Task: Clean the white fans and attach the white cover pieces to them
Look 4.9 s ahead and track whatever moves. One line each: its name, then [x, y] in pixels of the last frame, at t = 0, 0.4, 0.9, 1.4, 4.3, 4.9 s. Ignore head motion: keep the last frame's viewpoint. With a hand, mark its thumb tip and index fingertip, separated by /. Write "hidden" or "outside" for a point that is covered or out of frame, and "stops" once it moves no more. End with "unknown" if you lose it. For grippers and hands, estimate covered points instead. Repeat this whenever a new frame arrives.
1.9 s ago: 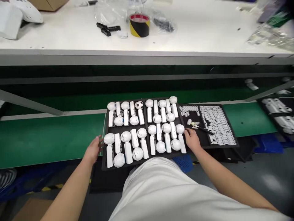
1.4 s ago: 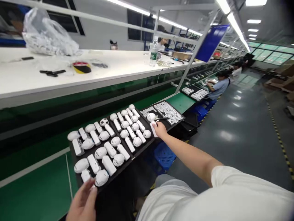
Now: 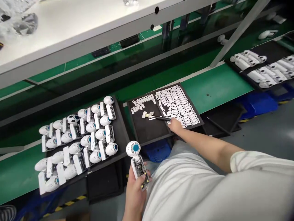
white handheld fan: [137, 162] [129, 150] [137, 128] hidden [132, 128] [119, 106]
cloth-wrapped mallet with black handle: [153, 117] [153, 117] [153, 117] [153, 117] hidden [150, 126]
small white cover piece: hidden hidden [173, 121] [164, 123] [133, 132] hidden
left hand: [146, 172]/[140, 161] [139, 161]/[132, 147] [145, 140]/[139, 128] unknown
right hand: [169, 123]/[171, 121] [170, 123]/[173, 121] [170, 122]/[172, 119] [164, 123]/[164, 118] unknown

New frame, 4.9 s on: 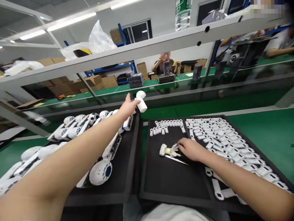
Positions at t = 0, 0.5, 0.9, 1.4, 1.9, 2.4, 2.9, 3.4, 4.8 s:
white handheld fan: [141, 101] [208, 97] stops
white handheld fan: [131, 114] [131, 113] [150, 113] [161, 118] [158, 118] [159, 117] [149, 114] [153, 112] [149, 115]
cloth-wrapped mallet with black handle: [175, 152] [174, 146] [174, 146] [174, 146] [174, 146] [174, 146] [173, 153] [166, 131] [188, 128]
small white cover piece: hidden [170, 134] [169, 124] [169, 120] [165, 122] [173, 119] [156, 110] [158, 104] [151, 109]
left hand: [140, 105]/[134, 100] [130, 123]/[127, 116] [152, 125]/[151, 113] [163, 138]/[157, 114] [160, 137]/[155, 114] [163, 137]/[155, 113] [155, 128]/[151, 112] [159, 129]/[155, 115] [154, 123]/[152, 116]
right hand: [179, 144]/[177, 145] [166, 136]/[166, 133] [171, 128]/[165, 127] [162, 133]/[163, 127] [159, 131]/[159, 126] [159, 130]/[160, 126] [181, 159]/[179, 158] [175, 140]/[175, 147] [187, 136]/[188, 143]

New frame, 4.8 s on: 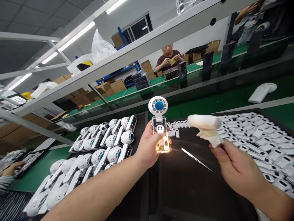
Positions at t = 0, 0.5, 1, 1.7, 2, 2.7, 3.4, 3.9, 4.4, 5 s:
white handheld fan: [160, 123] [159, 122] [214, 100] stops
white handheld fan: [129, 133] [129, 133] [129, 133] [127, 123] [143, 115] [190, 125] [165, 121] [175, 122] [171, 120] [150, 104]
cloth-wrapped mallet with black handle: [211, 135] [197, 150] [195, 154] [195, 154] [195, 154] [196, 149] [198, 143] [196, 143] [219, 166] [195, 159]
small white cover piece: [160, 130] [159, 129] [217, 102] stops
small white cover piece: hidden hidden [200, 122] [192, 135] [196, 139] [193, 140] [165, 128] [175, 135] [171, 134] hidden
left hand: [166, 134]/[162, 124] [164, 131]/[162, 124] [146, 113]/[138, 104] [128, 120]/[116, 105] [147, 127]/[142, 121] [201, 159]/[186, 125] [171, 140]/[167, 124] [184, 153]/[177, 129] [169, 140]/[168, 126] [149, 109]/[145, 104]
right hand: [212, 148]/[214, 155] [206, 158]/[208, 163] [195, 132]/[198, 127] [187, 135]/[188, 133] [193, 137]/[192, 132] [191, 142]/[193, 136] [212, 154]/[210, 157] [207, 161]/[210, 173] [210, 175]/[210, 186] [201, 154]/[203, 156]

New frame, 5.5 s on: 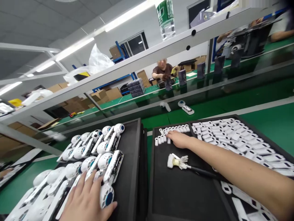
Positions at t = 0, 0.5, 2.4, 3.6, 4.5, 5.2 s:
white handheld fan: [108, 184] [111, 155] [138, 143] [134, 123] stops
white handheld fan: [102, 167] [102, 167] [102, 167] [102, 167] [132, 152] [153, 150]
cloth-wrapped mallet with black handle: [183, 164] [183, 164] [167, 164] [183, 165] stops
small white cover piece: [169, 139] [174, 146] [143, 152] hidden hidden hidden
small white cover piece: hidden hidden hidden hidden [164, 159] [159, 169]
left hand: [111, 196]/[102, 179] [119, 159]/[113, 152] [152, 168]/[148, 151] [123, 132]/[116, 122] [139, 174]/[135, 155] [163, 180]/[150, 151]
right hand: [168, 143]/[166, 138] [178, 146]/[173, 143] [177, 171]/[179, 178] [185, 147]/[184, 149] [167, 158]/[161, 157] [158, 169]/[160, 161]

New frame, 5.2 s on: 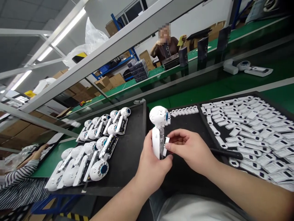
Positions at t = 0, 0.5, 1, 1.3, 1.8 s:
white handheld fan: [159, 129] [144, 134] [141, 130] [139, 131] [133, 103]
cloth-wrapped mallet with black handle: [220, 153] [187, 144] [190, 144] [194, 143] [184, 140]
small white cover piece: [166, 146] [148, 142] [147, 140] [145, 140] hidden
left hand: [170, 155]/[156, 131] [155, 151]/[149, 136] [154, 151]/[146, 133] [150, 148]/[146, 133] [137, 106]/[133, 102]
right hand: [165, 146]/[166, 139] [186, 147]/[187, 137] unknown

